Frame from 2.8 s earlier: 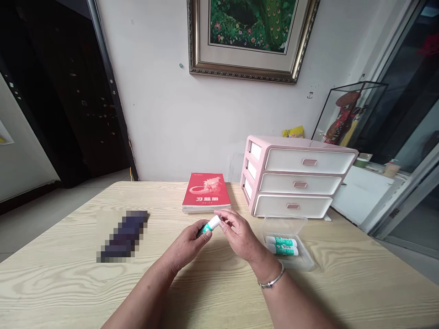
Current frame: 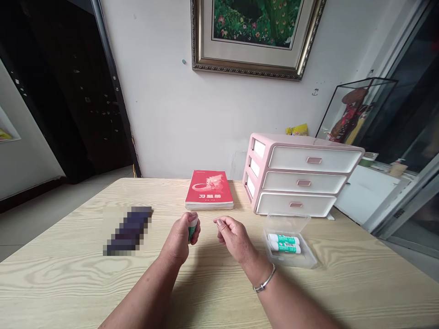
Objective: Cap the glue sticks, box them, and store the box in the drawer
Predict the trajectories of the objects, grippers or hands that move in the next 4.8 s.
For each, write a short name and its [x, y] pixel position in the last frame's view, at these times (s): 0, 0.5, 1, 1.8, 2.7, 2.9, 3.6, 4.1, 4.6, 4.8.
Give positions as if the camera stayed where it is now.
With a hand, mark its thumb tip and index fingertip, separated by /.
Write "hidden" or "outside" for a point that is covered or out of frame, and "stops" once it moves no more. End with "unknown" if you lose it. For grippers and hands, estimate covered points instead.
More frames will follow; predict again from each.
green and white glue stick: [192, 228] [213, 229] [282, 237] [288, 252] [285, 252] [266, 261] [257, 278] [256, 275] stops
white glue stick cap: [207, 218] [213, 217] [272, 234] [277, 249] hidden hidden hidden hidden hidden hidden
clear plastic box with lid: [289, 247] [289, 247] [289, 247] [289, 247] [289, 255] [270, 264] [259, 280] [256, 276] stops
left hand: [195, 214]/[194, 230] [211, 219]/[224, 221] [212, 220]/[216, 220] [215, 229]/[212, 233] [262, 246]/[247, 220] [257, 247]/[248, 224] [243, 293]/[246, 263] [239, 302]/[247, 265] [240, 287]/[248, 267] [239, 287]/[247, 267]
right hand: [218, 220]/[213, 223] [212, 231]/[211, 217] [279, 243]/[272, 234] [287, 258]/[277, 247] [299, 232]/[287, 221] [282, 245]/[272, 227] [272, 301]/[264, 265] [275, 291]/[262, 266] [273, 292]/[262, 267] [272, 294]/[262, 268]

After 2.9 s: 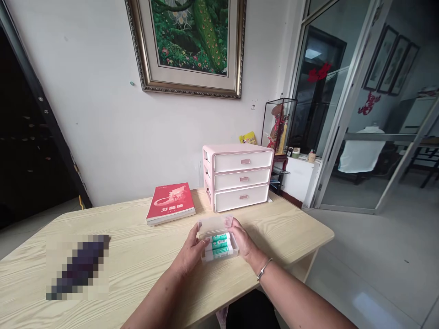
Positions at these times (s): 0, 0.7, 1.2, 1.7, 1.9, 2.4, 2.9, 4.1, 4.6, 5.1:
green and white glue stick: [219, 244] [209, 258] [210, 257] [209, 255] [209, 255] [209, 254] [210, 254] [208, 237] [238, 192] hidden
clear plastic box with lid: [219, 245] [209, 258] [208, 256] [209, 255] [209, 255] [209, 254] [210, 255] [210, 237] [240, 192] [244, 202]
white drawer with pink handle: [243, 197] [243, 197] [243, 197] [243, 197] [243, 197] [243, 197] hidden [244, 199] [257, 215] [259, 212]
left hand: [208, 235]/[204, 221] [198, 273]/[201, 251] [197, 283]/[203, 252] [197, 271]/[203, 253] [197, 272]/[203, 253] [198, 273]/[203, 252] [199, 274]/[203, 254] [199, 252]/[204, 223] [238, 201]/[231, 185] [241, 203]/[238, 198]
right hand: [229, 228]/[222, 217] [221, 270]/[215, 247] [223, 263]/[214, 249] [222, 264]/[214, 249] [222, 266]/[214, 250] [221, 268]/[214, 250] [224, 258]/[217, 246] [243, 196]/[242, 200] [256, 211]/[253, 216] [257, 211]/[253, 216]

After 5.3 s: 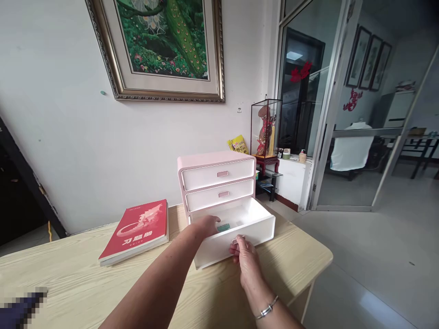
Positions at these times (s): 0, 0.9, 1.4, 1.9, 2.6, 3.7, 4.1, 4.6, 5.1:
white drawer with pink handle: [237, 242] [223, 223] [219, 216] [210, 215] stops
left hand: [221, 231]/[220, 222] [108, 283]/[112, 280] [116, 280]/[121, 278] [114, 278]/[122, 269] outside [38, 264]/[39, 206] [35, 264]/[36, 207] [38, 266]/[37, 207] [41, 265]/[41, 207]
right hand: [238, 235]/[234, 242] [226, 215]/[225, 223] [223, 209]/[222, 215] [199, 234]/[201, 227] [91, 246]/[110, 190] [120, 223]/[136, 186] stops

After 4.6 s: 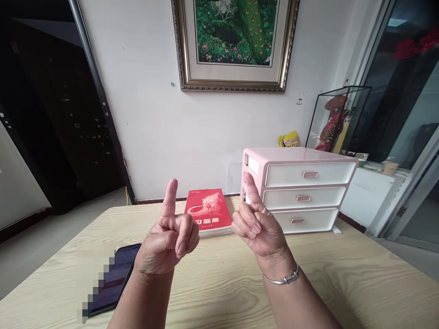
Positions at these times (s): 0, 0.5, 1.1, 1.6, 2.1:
left hand: [186, 238]/[174, 181] [187, 237]/[176, 181] [188, 236]/[176, 181] [189, 235]/[177, 181] [204, 228]/[206, 213]

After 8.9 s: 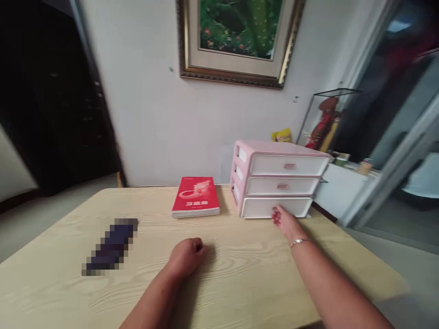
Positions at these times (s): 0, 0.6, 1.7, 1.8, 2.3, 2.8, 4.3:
clear plastic box with lid: hidden [271, 207] [267, 213] [266, 213] [269, 210] [284, 208] [223, 274]
white drawer with pink handle: hidden [285, 222] [292, 230] [292, 230] [292, 230] [292, 230] [283, 217]

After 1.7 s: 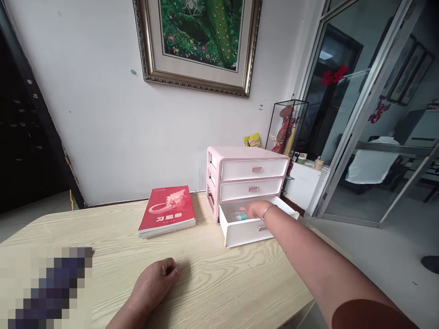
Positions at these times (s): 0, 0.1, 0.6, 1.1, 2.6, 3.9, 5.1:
clear plastic box with lid: [241, 216] [241, 216] [244, 212] [255, 208] [200, 290] [198, 292] [199, 284]
white drawer with pink handle: [263, 229] [263, 229] [263, 229] [263, 229] [255, 218] [252, 213] [252, 213]
left hand: [176, 267]/[170, 279] [176, 267]/[170, 278] [174, 269]/[170, 279] [175, 267]/[172, 277] [177, 262]/[173, 276] [181, 328]/[196, 293] [190, 321]/[199, 290]
right hand: [240, 218]/[239, 211] [240, 219]/[239, 212] [248, 220]/[241, 205] [258, 214]/[252, 202] [246, 218]/[249, 217] [229, 309]/[213, 294] [218, 304]/[208, 283]

